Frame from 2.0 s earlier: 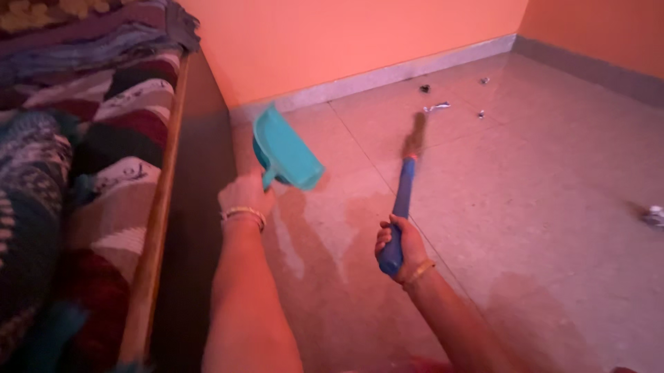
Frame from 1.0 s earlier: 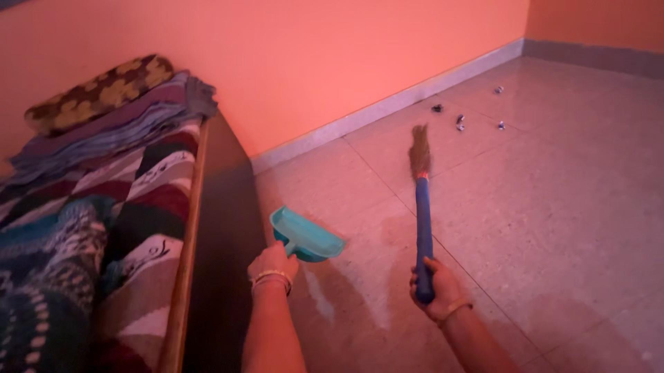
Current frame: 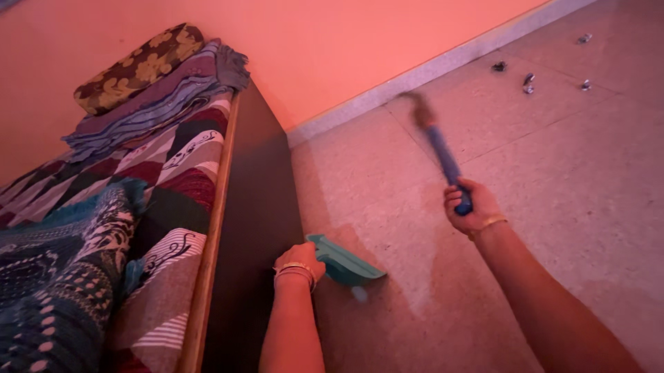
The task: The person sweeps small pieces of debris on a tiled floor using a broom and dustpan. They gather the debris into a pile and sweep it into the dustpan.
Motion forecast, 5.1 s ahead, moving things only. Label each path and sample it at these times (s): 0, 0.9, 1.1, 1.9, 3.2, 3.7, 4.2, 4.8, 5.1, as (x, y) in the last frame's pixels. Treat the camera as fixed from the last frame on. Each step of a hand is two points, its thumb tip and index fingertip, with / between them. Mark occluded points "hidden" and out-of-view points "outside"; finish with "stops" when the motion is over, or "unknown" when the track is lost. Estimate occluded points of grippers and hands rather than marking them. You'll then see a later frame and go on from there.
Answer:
teal plastic dustpan: (344, 263) (351, 261) (349, 261) (347, 261) (355, 262) (352, 251) (351, 242) (353, 234) (354, 227)
grass broom with blue handle: (440, 148) (350, 194) (416, 156) (340, 228) (456, 147) (402, 168) (434, 169) (449, 177) (399, 217)
left hand: (316, 264)/(312, 255) (323, 263)/(315, 256) (325, 264)/(316, 255) (327, 263)/(320, 254) (326, 262)/(317, 254) (327, 251)/(318, 241) (330, 249)/(321, 239) (331, 241)/(324, 230) (331, 236)/(325, 224)
right hand: (457, 180)/(454, 188) (392, 219)/(390, 224) (444, 186)/(443, 193) (384, 253)/(383, 259) (460, 182)/(461, 187) (428, 222)/(427, 208) (467, 207)/(470, 217) (473, 233)/(479, 238) (444, 262)/(445, 271)

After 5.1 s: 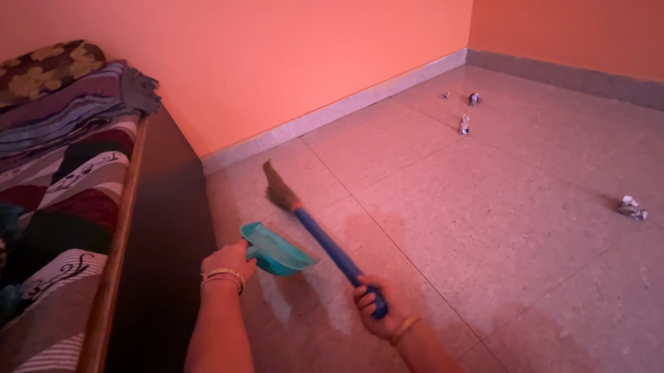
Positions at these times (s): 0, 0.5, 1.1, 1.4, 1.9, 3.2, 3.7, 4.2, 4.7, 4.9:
teal plastic dustpan: (276, 250) (266, 254) (255, 241) (253, 244) (260, 240) (247, 200) (248, 206) (245, 210) stops
grass broom with blue handle: (320, 236) (450, 197) (359, 232) (423, 209) (445, 200) (364, 228) (324, 262) (396, 229) (348, 241) (395, 227)
left hand: (252, 260)/(245, 249) (244, 263)/(236, 253) (239, 254)/(228, 247) (237, 257)/(226, 250) (241, 254)/(231, 245) (233, 237)/(223, 228) (232, 242)/(221, 233) stops
right hand: (362, 276)/(364, 284) (456, 245)/(456, 251) (385, 292)/(380, 293) (426, 269)/(420, 271) (446, 253)/(447, 261) (408, 308)/(402, 304) (354, 341)/(357, 342) (410, 312)/(413, 312) (378, 300)/(375, 304) (415, 289)/(409, 294)

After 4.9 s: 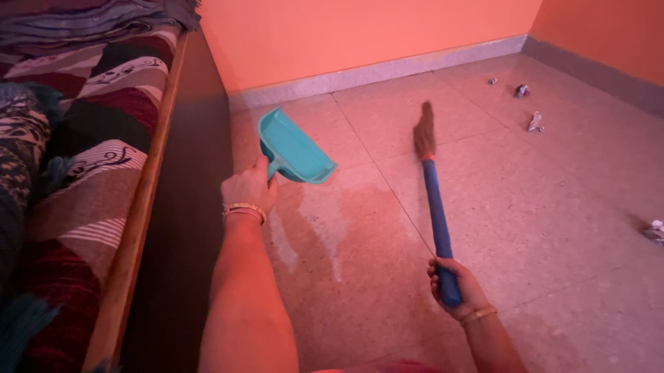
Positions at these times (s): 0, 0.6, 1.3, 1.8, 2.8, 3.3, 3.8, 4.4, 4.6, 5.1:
teal plastic dustpan: (295, 149) (290, 124) (299, 140) (309, 147) (309, 142) (312, 108) (299, 93) (348, 119) (347, 127) (392, 93)
grass broom with blue handle: (434, 197) (444, 164) (382, 211) (477, 201) (498, 199) (443, 202) (353, 213) (452, 157) (492, 148) (410, 177)
left hand: (274, 177)/(264, 167) (271, 165)/(259, 151) (281, 168)/(270, 158) (289, 172)/(279, 162) (291, 168)/(280, 161) (297, 154)/(286, 145) (279, 139)/(262, 123) (322, 156)/(313, 139) (319, 157)/(313, 141) (382, 103)/(373, 95)
right hand: (440, 259)/(433, 263) (454, 252)/(444, 248) (404, 273)/(396, 278) (457, 244)/(454, 249) (478, 254)/(474, 250) (460, 264)/(448, 258) (366, 259)/(360, 259) (463, 200)/(448, 197) (482, 189)/(473, 185) (426, 237)/(429, 243)

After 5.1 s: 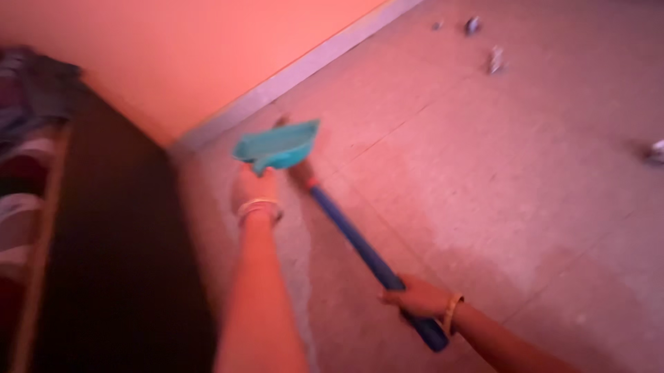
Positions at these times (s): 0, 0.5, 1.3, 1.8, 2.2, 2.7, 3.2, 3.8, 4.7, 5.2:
teal plastic dustpan: (276, 145) (352, 88) (286, 136) (275, 153) (253, 116) (283, 105) (308, 126) (328, 83) (375, 37) (355, 48)
grass broom with blue handle: (342, 224) (328, 200) (335, 161) (340, 105) (351, 112) (288, 192) (387, 104) (421, 106) (382, 92) (402, 73)
left hand: (269, 163)/(254, 156) (377, 139)/(358, 130) (280, 201)/(258, 177) (266, 206)/(246, 193) (240, 160)/(221, 152) (280, 126)/(266, 128) (304, 132)/(292, 131) (326, 101)/(316, 99) (393, 50)/(386, 64) (365, 61)/(352, 66)
right hand: (385, 294)/(392, 293) (470, 198)/(473, 189) (378, 156)/(351, 151) (373, 146)/(369, 129) (346, 173)/(356, 154) (326, 209)/(308, 194) (411, 149)/(415, 131) (482, 151)/(490, 142) (448, 133)/(459, 112) (454, 103)/(458, 96)

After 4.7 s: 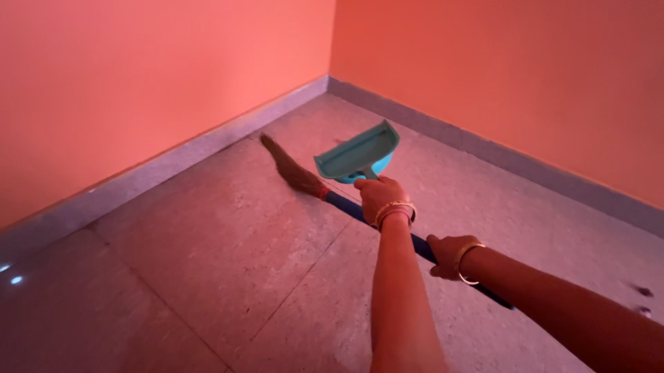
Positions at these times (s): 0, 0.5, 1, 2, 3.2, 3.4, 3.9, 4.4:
teal plastic dustpan: (358, 154) (333, 161) (299, 185) (317, 212) (315, 197) (304, 171) (269, 146) (296, 153)
grass broom with blue handle: (348, 207) (370, 190) (381, 201) (373, 197) (380, 203) (378, 192) (315, 211) (393, 187)
left hand: (381, 175)/(367, 185) (346, 180)/(325, 179) (303, 209)/(280, 204) (318, 234)/(299, 230) (316, 226)/(298, 217) (310, 217)/(293, 214) (296, 200)/(280, 204) (308, 200)/(294, 205)
right hand: (433, 273)/(436, 247) (427, 234)/(426, 223) (425, 234)/(430, 229) (414, 249)/(428, 241) (412, 246)/(423, 246) (414, 239)/(425, 235) (383, 240)/(388, 232) (418, 235)/(432, 233)

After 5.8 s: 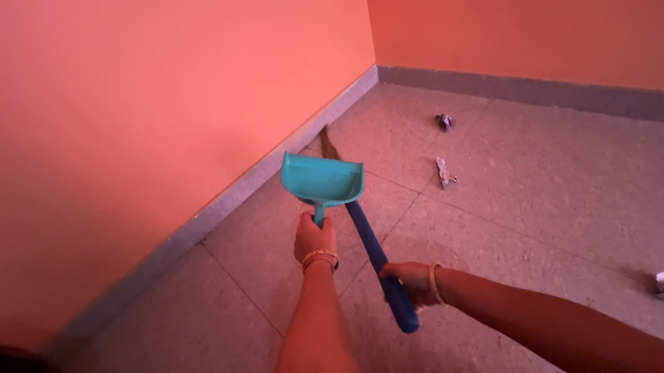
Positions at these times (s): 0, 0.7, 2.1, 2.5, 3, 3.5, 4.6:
teal plastic dustpan: (323, 180) (318, 187) (340, 159) (347, 161) (357, 188) (329, 191) (368, 203)
grass broom with blue handle: (360, 222) (391, 145) (443, 141) (370, 218) (413, 191) (389, 183) (437, 154)
left hand: (325, 218)/(316, 218) (326, 223)/(317, 229) (349, 204)/(337, 208) (352, 213)/(337, 209) (350, 223)/(338, 215) (333, 225)/(319, 224) (372, 232)/(356, 229)
right hand: (381, 273)/(382, 285) (377, 192)/(381, 188) (410, 193)/(416, 192) (400, 270)/(407, 244) (461, 239)/(462, 218) (401, 224)/(405, 228) (408, 194)/(411, 196)

